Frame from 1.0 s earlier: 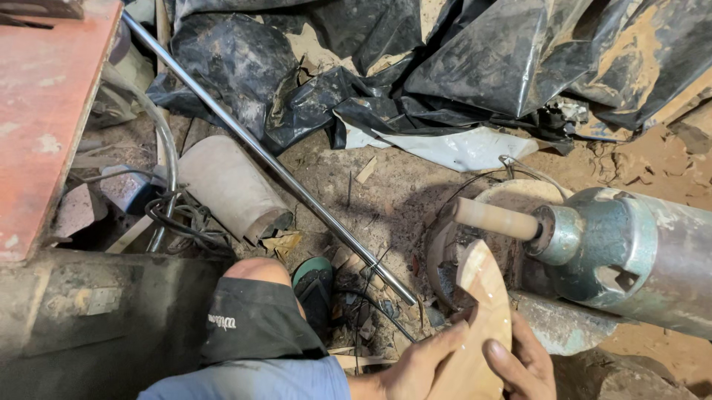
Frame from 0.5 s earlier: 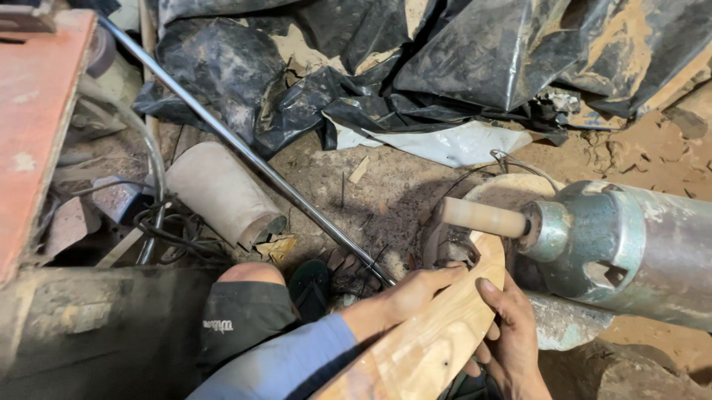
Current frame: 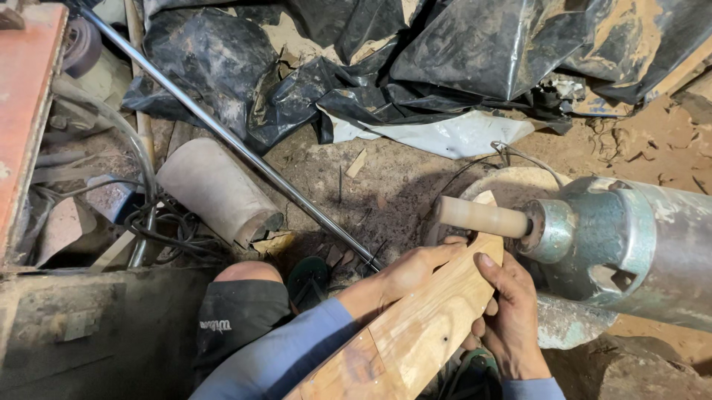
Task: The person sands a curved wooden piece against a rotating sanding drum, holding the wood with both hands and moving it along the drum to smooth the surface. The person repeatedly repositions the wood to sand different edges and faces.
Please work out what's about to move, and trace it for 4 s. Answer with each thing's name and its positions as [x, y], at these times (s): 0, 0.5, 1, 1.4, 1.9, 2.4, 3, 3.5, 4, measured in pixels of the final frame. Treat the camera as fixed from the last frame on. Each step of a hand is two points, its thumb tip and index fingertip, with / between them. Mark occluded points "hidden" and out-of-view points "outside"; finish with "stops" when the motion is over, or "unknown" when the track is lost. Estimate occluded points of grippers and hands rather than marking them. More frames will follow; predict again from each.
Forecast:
curved wooden piece: [414, 324] [406, 327] [430, 359] [427, 360] [426, 349] [397, 328] [395, 323] [406, 348] [419, 358]
left hand: [461, 243]/[494, 275] [464, 243]/[495, 280] [454, 296]/[482, 318] [453, 306]/[465, 374] [451, 282]/[480, 301] [453, 249]/[473, 311] [451, 244]/[472, 310] [445, 284]/[468, 338] [441, 286]/[473, 328]
right hand: [482, 259]/[458, 246] [482, 257]/[464, 245] [476, 314]/[466, 284] [475, 325]/[465, 290] [484, 271]/[463, 269] [471, 266]/[452, 247] [471, 255]/[454, 235] [468, 304]/[456, 277] [466, 312]/[454, 282]

